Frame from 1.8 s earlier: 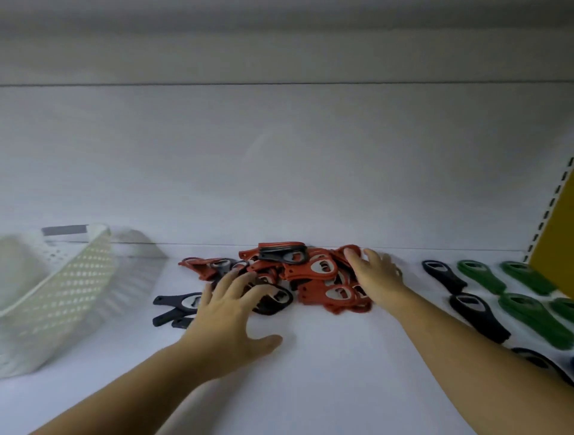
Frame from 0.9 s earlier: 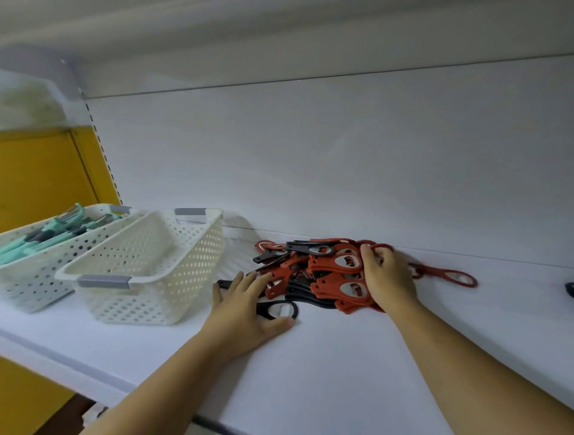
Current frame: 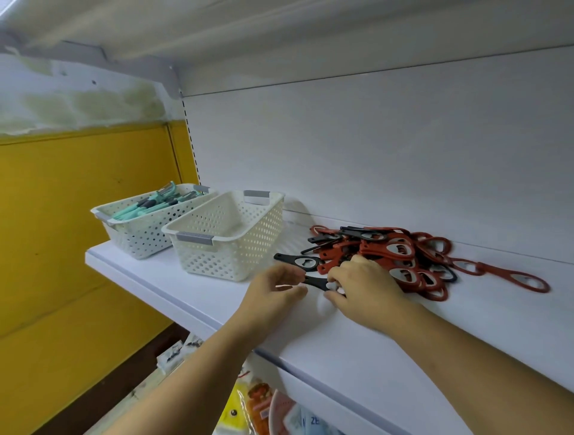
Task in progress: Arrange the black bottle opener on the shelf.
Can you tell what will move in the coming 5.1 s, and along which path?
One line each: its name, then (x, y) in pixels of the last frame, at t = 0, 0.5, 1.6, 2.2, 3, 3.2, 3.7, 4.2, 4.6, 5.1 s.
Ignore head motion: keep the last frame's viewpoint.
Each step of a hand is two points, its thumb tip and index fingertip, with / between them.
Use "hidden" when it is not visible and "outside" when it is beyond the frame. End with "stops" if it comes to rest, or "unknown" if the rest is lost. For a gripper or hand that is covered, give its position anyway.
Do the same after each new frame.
stack of black bottle openers: (319, 283) (309, 288) (268, 268) (272, 272) (264, 269) (264, 269) (267, 271) (271, 275) (279, 271) (290, 271)
left hand: (304, 285)/(307, 274) (322, 297)/(326, 271) (268, 284)/(285, 259) (263, 250)/(289, 261) (266, 271)/(279, 265) (265, 272)/(278, 263) (267, 273)/(279, 258) (273, 254)/(293, 261) (285, 276)/(291, 257) (296, 281)/(305, 251)
right hand: (320, 280)/(327, 275) (320, 277)/(323, 286) (304, 264)/(303, 255) (305, 234)/(297, 241) (299, 269)/(297, 260) (299, 271)/(303, 257) (308, 252)/(313, 257) (290, 257)/(285, 256) (304, 244)/(301, 239) (385, 237)/(379, 228)

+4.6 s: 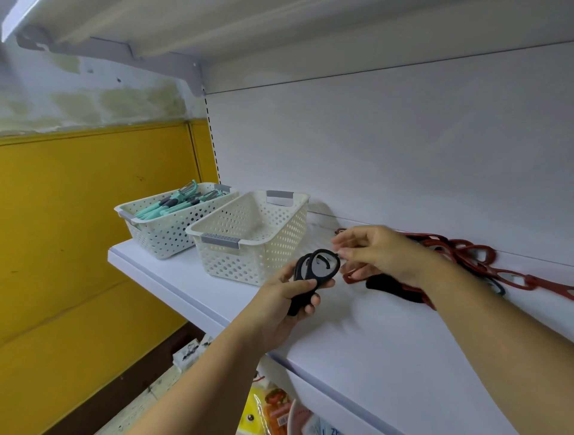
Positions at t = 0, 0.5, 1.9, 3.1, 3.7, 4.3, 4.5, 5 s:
stack of black bottle openers: (310, 279) (320, 280) (375, 293) outside outside outside outside outside
left hand: (315, 284)/(321, 264) (327, 290)/(336, 257) (398, 286)/(398, 263) outside outside outside outside outside
right hand: (336, 251)/(331, 244) (422, 244)/(415, 234) (398, 226)/(391, 230) outside outside outside outside outside

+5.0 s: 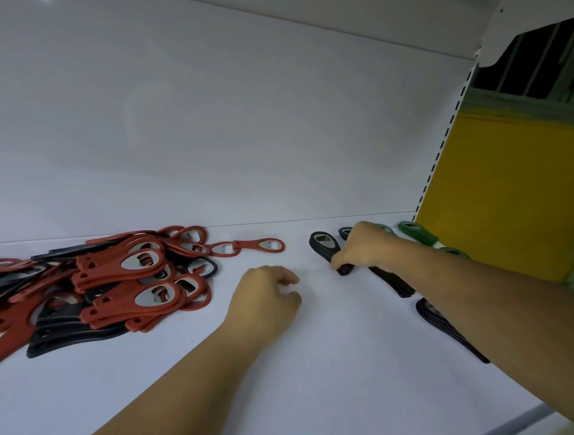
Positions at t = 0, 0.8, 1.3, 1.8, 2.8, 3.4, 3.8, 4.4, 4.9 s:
stack of black bottle openers: hidden hidden hidden hidden (91, 322) (32, 238) (81, 259) (69, 280) (58, 273)
pile of red and black bottle openers: (112, 283) (112, 283) (108, 280) (126, 281) (127, 281) (137, 282) stops
left hand: (292, 287)/(299, 273) (290, 288)/(299, 274) (195, 283)/(181, 237) (25, 285)/(31, 273) (108, 320)/(102, 300) (20, 268)/(6, 271) (87, 272)/(104, 213) (60, 246)/(106, 250) (39, 239)/(88, 235)
right hand: (330, 268)/(350, 256) (309, 237)/(341, 244) (202, 264)/(201, 260) (176, 281)/(181, 263) (172, 277)/(177, 259) (156, 292)/(169, 277) (155, 305)/(157, 292) (148, 268)/(177, 287) (209, 219)/(205, 222)

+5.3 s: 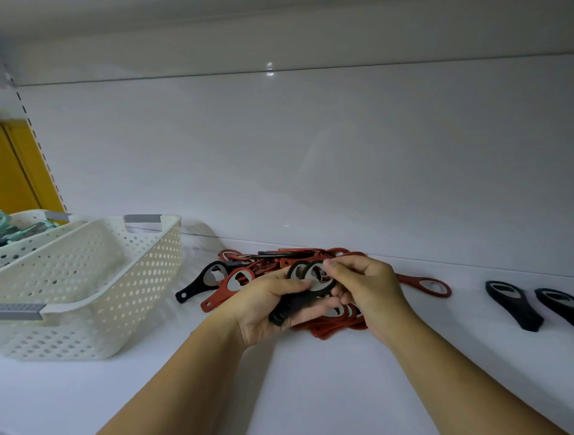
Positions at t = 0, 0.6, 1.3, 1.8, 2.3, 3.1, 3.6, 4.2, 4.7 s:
stack of black bottle openers: (296, 292) (293, 287) (281, 284) (273, 280) (163, 325) (153, 321) (236, 378) outside outside
left hand: (314, 283)/(332, 276) (298, 260)/(318, 261) (291, 256)/(314, 259) (290, 267)/(299, 256) (162, 278)/(193, 286) (171, 269)/(211, 284) (268, 296)/(299, 321) (531, 381)/(520, 349) outside
right hand: (324, 260)/(321, 264) (367, 306)/(361, 293) (368, 254)/(360, 259) (336, 272)/(333, 281) (297, 284)/(306, 298) (239, 222)/(231, 225) (257, 286)/(256, 291) outside outside

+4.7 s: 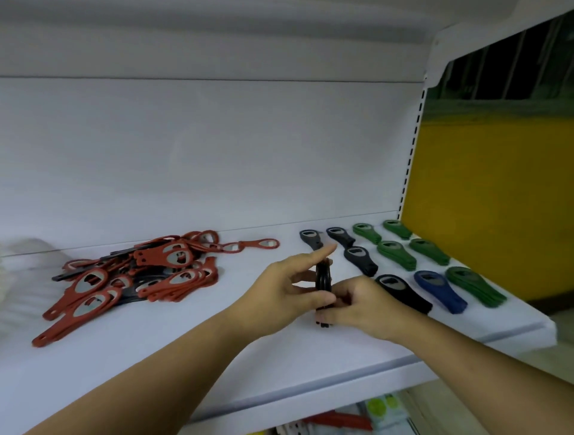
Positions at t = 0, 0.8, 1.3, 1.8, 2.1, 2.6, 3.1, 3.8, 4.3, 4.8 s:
stack of black bottle openers: (324, 290) (320, 297) (311, 289) (338, 271) (337, 268) (330, 262) stops
stack of black bottle openers: (139, 289) (139, 289) (139, 289) (139, 289) (139, 289) (139, 289) (139, 289) (149, 290) (118, 251) (115, 258)
left hand: (329, 294)/(337, 243) (325, 300)/(331, 262) (296, 277)/(298, 242) (274, 273)/(277, 266) (273, 273)/(280, 271) (225, 259)/(237, 254) (79, 318)/(95, 316) (141, 293)/(142, 297) (122, 250)/(131, 227) (92, 236)/(122, 228)
right hand: (310, 316)/(323, 318) (305, 321)/(327, 326) (295, 304)/(319, 314) (330, 282)/(344, 270) (324, 277)/(341, 265) (253, 267)/(260, 278) (171, 292)/(163, 289) (183, 275)/(185, 280) (186, 275)/(187, 278) (108, 298)/(132, 291)

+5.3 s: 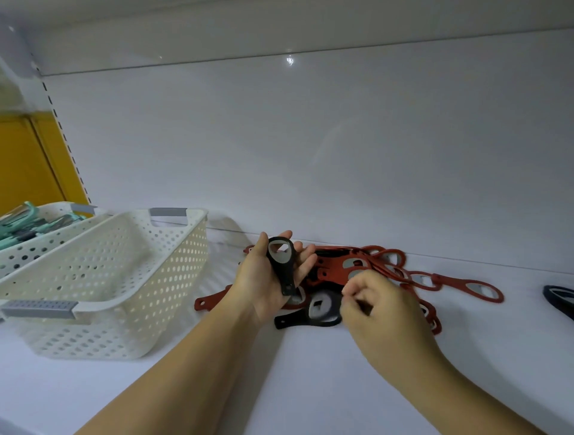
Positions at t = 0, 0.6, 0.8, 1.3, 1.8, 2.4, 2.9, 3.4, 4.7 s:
stack of black bottle openers: (283, 263) (299, 268) (288, 267) (289, 276) (301, 284) (289, 277) (307, 317) (318, 287) outside
left hand: (265, 232)/(296, 234) (303, 245)/(311, 233) (293, 241)/(302, 228) (304, 245)/(315, 245) (319, 269)/(332, 249) (306, 247)/(313, 246) (335, 257)/(360, 306) (335, 256)/(333, 257) outside
right hand: (345, 294)/(344, 302) (350, 270)/(344, 273) (323, 313)/(315, 301) (356, 270)/(348, 279) (382, 275)/(370, 276) (356, 287)/(351, 285) (345, 278)/(332, 279) (334, 297)/(349, 321) outside

